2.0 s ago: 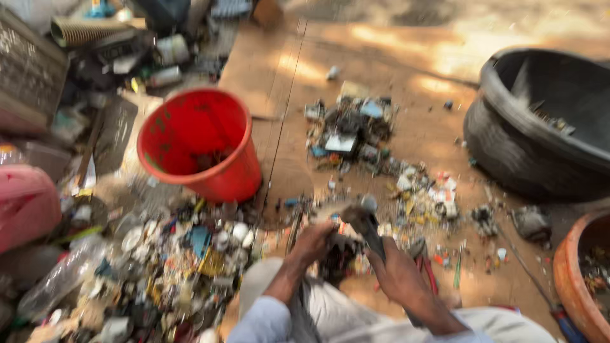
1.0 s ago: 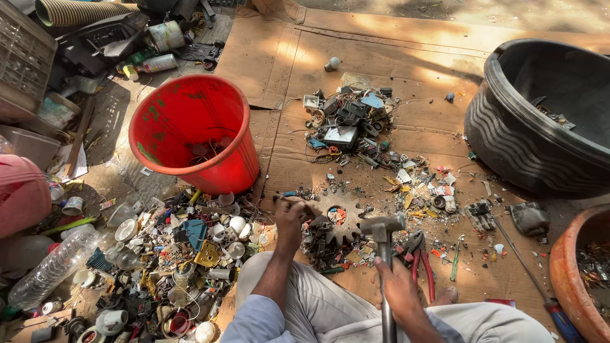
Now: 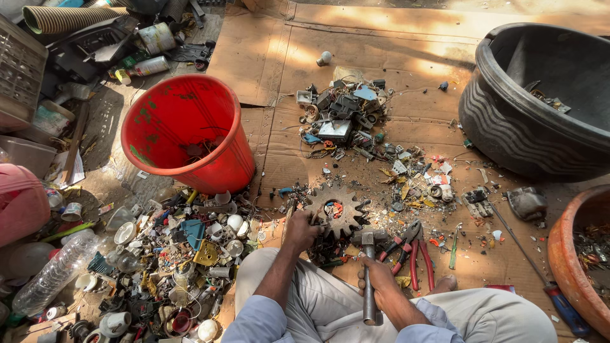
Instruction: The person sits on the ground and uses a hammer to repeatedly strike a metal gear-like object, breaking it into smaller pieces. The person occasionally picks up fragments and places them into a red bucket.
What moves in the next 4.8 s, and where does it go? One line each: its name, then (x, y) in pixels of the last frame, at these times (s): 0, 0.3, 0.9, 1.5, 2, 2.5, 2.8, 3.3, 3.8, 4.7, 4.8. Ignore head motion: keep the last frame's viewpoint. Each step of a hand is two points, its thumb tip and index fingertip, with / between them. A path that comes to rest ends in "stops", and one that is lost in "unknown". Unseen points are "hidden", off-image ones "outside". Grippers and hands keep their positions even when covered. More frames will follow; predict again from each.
steel hammer: (369, 265) (368, 264) (369, 263) (368, 265) (369, 264) (369, 264) (369, 265) (370, 265) (369, 264) (357, 223) (371, 231)
small metal scrap part: (316, 219) (316, 218) (321, 201) (329, 205) (330, 204) (332, 207) (330, 209) (327, 206) (331, 211) (327, 215) (328, 220)
left hand: (323, 229)/(317, 225) (324, 230)/(317, 220) (322, 203)/(329, 196) (331, 209)/(337, 205) (331, 209)/(338, 207) (333, 211)/(338, 211) (334, 215)/(338, 214) (329, 211)/(335, 209) (334, 215)/(332, 215) (330, 218)/(333, 218) (329, 220)/(334, 219)
right hand: (363, 255)/(363, 263) (363, 255)/(362, 261) (364, 254)/(363, 261) (362, 255)/(362, 263) (364, 256)/(362, 261) (362, 255)/(362, 262) (362, 254)/(361, 261) (364, 255)/(362, 262) (362, 255)/(362, 262) (356, 244)/(364, 221) (358, 250)/(368, 228)

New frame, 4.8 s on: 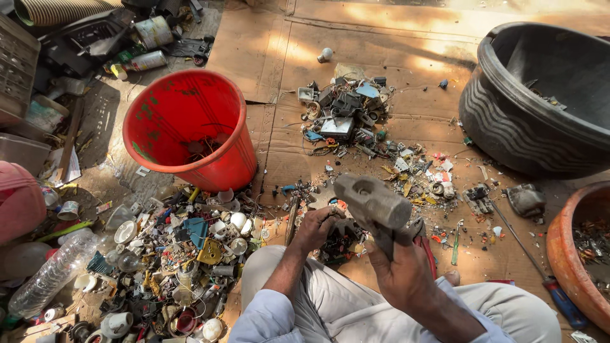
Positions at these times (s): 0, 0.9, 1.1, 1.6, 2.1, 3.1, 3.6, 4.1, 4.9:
steel hammer: (383, 227) (377, 254) (380, 241) (363, 222) (371, 223) (366, 223) (364, 231) (360, 223) (445, 248)
left hand: (335, 215)/(340, 214) (334, 210)/(339, 209) (333, 213)/(339, 207) (334, 216)/(335, 215) (333, 219)/(338, 215) (333, 220)/(335, 218) (331, 220)/(334, 219) (337, 220)/(335, 220) (338, 225)/(339, 228)
right hand: (370, 245)/(380, 224) (370, 262)/(370, 266) (374, 262)/(382, 241) (363, 242)/(371, 226) (374, 251)/(377, 228) (368, 249)/(372, 227) (368, 254)/(375, 236) (362, 246)/(374, 224) (383, 248)/(391, 243)

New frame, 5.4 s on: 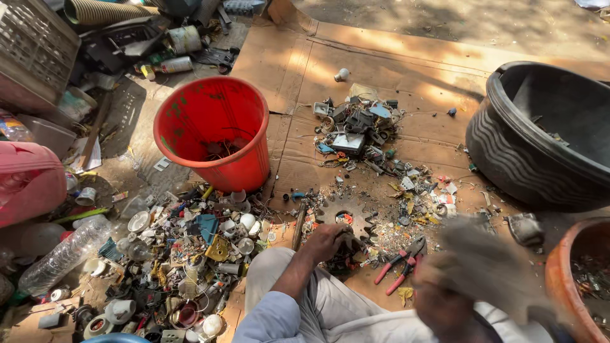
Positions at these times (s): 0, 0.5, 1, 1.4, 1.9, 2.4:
steel hammer: (481, 276) (495, 283) (517, 286) (504, 270) (397, 248) (386, 281)
small metal scrap part: (345, 232) (347, 231) (348, 236) (348, 238) (336, 217) (319, 215)
left hand: (347, 236)/(350, 231) (348, 236)/(347, 233) (351, 240)/(349, 242) (349, 242)/(348, 242) (341, 222)/(343, 223) (311, 203)/(319, 205)
right hand: (421, 275)/(416, 266) (421, 282)/(415, 275) (406, 264)/(409, 257) (421, 275)/(424, 262) (390, 265)/(395, 258) (378, 274)/(379, 282)

